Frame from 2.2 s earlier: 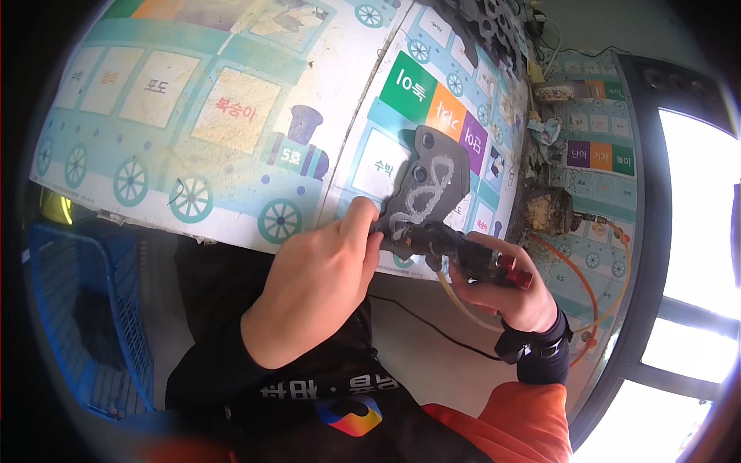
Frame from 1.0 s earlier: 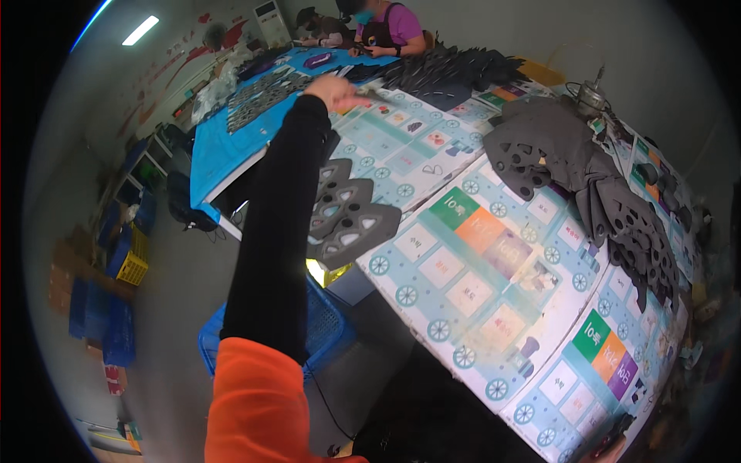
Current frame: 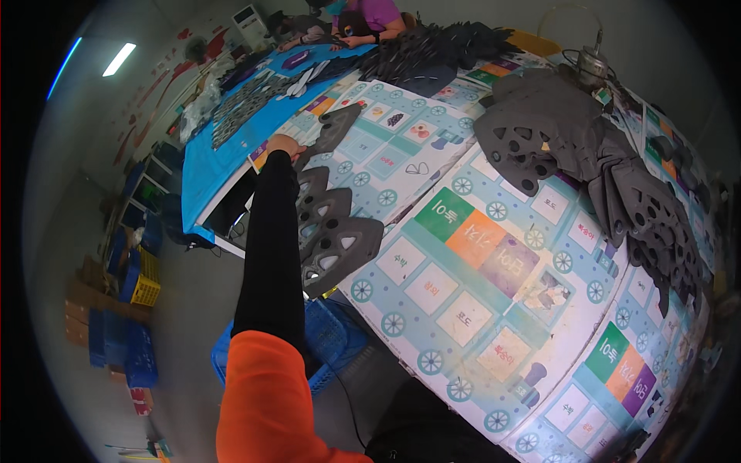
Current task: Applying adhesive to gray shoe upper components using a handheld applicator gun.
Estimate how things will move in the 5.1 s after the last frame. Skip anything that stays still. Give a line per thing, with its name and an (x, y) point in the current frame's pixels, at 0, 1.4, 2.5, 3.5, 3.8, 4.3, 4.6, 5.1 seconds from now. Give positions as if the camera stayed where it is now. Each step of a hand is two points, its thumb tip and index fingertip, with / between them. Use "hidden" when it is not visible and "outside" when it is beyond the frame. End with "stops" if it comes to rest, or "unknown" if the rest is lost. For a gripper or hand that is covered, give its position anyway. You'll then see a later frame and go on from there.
black and red adhesive applicator gun: (625, 447) (623, 442) hidden outside stops
gray shoe upper piece with cutouts: (333, 127) (346, 139) (346, 139) hidden hidden hidden hidden hidden
gray shoe upper piece with cutouts: hidden hidden (606, 424) (597, 436) stops
left hand: (304, 148)/(297, 154) (648, 214)/(613, 214) (554, 424)/(574, 400) (547, 447)/(554, 437) stops

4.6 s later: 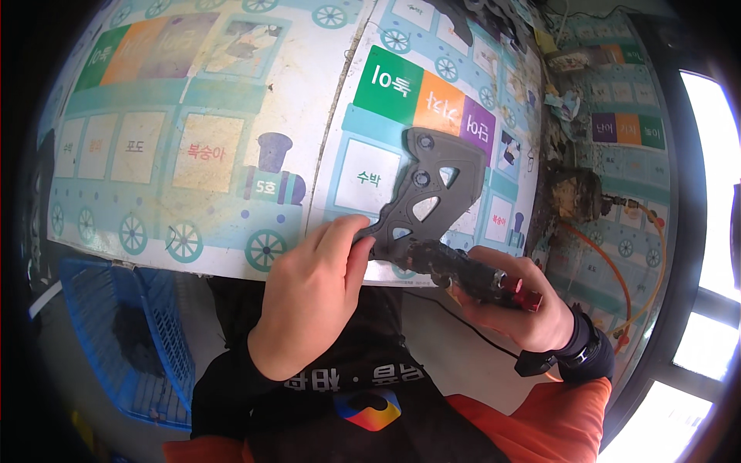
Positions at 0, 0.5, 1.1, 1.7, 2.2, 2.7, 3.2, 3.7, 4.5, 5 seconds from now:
black and red adhesive applicator gun: (472, 274) (481, 270) (495, 251) (511, 232) (527, 211) (526, 199) (518, 199) (511, 211) (509, 226) (495, 226)
right hand: (473, 310)/(460, 272) (477, 312)/(474, 257) (489, 294)/(491, 241) (498, 269)/(497, 230) (511, 251)/(509, 231) (511, 237)/(508, 217) (498, 233)/(496, 216) (490, 245)/(487, 219) (494, 254)/(491, 221) (483, 271)/(480, 250)

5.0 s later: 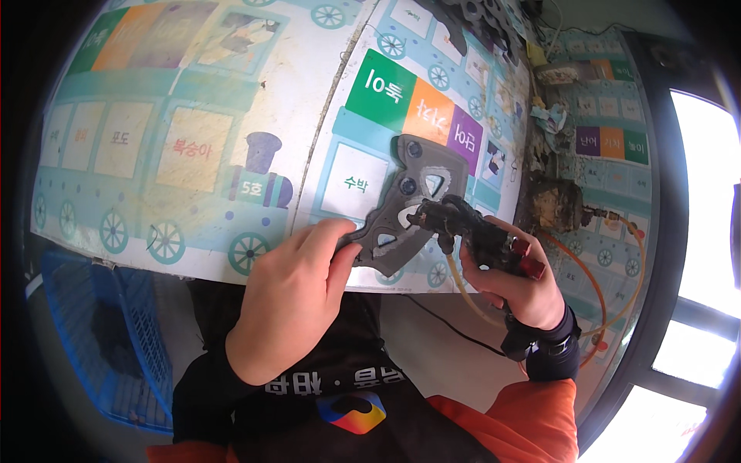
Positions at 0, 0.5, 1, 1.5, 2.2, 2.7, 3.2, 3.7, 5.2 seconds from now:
black and red adhesive applicator gun: (478, 235) (471, 249) (474, 263) (466, 261) (460, 282) (492, 227) (490, 223) (490, 214) (491, 220)
gray shoe upper piece with cutouts: (421, 204) (422, 204) (422, 204) (423, 204) (420, 202) outside hidden hidden hidden
left hand: (348, 250)/(347, 228) (348, 252)/(349, 230) (348, 250)/(348, 228) (352, 250)/(346, 230) (353, 257)/(348, 237) (154, 224)/(154, 139) unknown
right hand: (466, 279)/(463, 257) (462, 291)/(454, 245) (470, 300)/(465, 267) (462, 303)/(454, 272) (465, 322)/(459, 283) (484, 247)/(486, 231) (483, 249)/(487, 230) stops

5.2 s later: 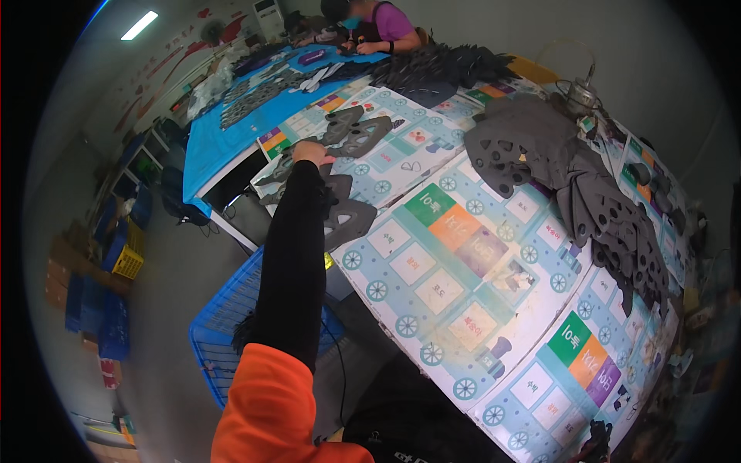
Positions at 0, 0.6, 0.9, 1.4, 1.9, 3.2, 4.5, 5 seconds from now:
black and red adhesive applicator gun: (596, 442) (596, 444) (595, 446) (595, 453) (593, 455) outside (554, 460) (550, 454)
gray shoe upper piece with cutouts: hidden hidden hidden hidden hidden (577, 408) (559, 410) (558, 409)
left hand: (328, 154)/(318, 154) (317, 147)/(317, 151) (317, 139)/(313, 144) (254, 223)/(239, 216) (286, 239)/(269, 227) (609, 378)/(606, 371) (510, 410)/(519, 396) (509, 412)/(519, 396)
right hand: outside/(589, 449) outside/(590, 449) outside/(589, 449) outside/(592, 451) (577, 458)/(595, 438) outside outside/(549, 455) outside/(552, 447)

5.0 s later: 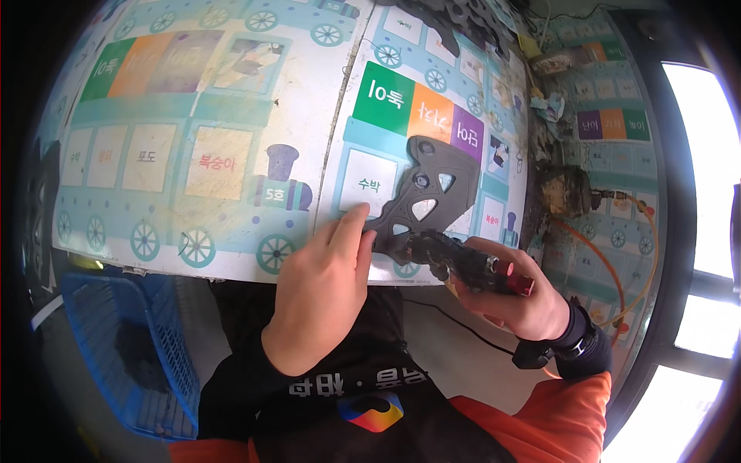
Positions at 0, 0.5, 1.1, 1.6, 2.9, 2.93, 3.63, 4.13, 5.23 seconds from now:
black and red adhesive applicator gun: (465, 260) (469, 260) (488, 247) (504, 232) (512, 198) (512, 198) (502, 216) (504, 224) (487, 242)
right hand: (463, 302)/(459, 249) (468, 303)/(462, 251) (485, 285)/(483, 233) (492, 268)/(489, 233) (503, 230)/(499, 220) (503, 230)/(499, 220) (493, 255)/(489, 227) (497, 257)/(493, 237) (483, 284)/(478, 235)

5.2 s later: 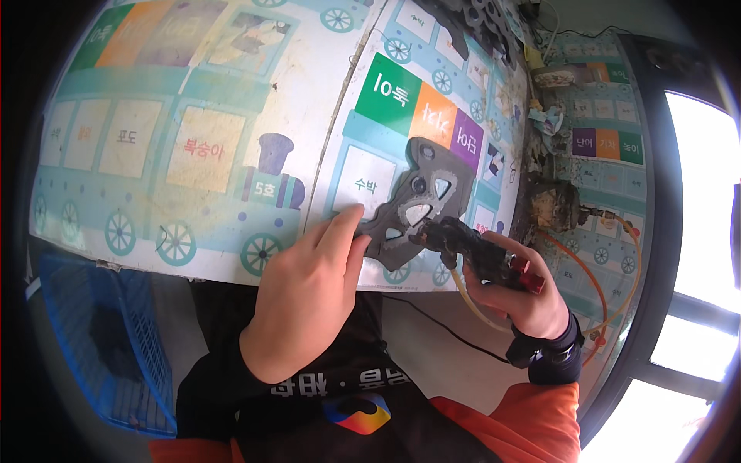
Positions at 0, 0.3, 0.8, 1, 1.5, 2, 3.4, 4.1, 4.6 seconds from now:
black and red adhesive applicator gun: (479, 252) (479, 260) (461, 262) (471, 281) (488, 218) (476, 213) stops
right hand: (473, 295)/(471, 244) (473, 298)/(470, 251) (458, 301)/(453, 250) (475, 323)/(472, 268) (481, 236)/(487, 215) (469, 231)/(478, 212) (470, 232)/(483, 213) (469, 229)/(478, 218) (472, 233)/(489, 206)

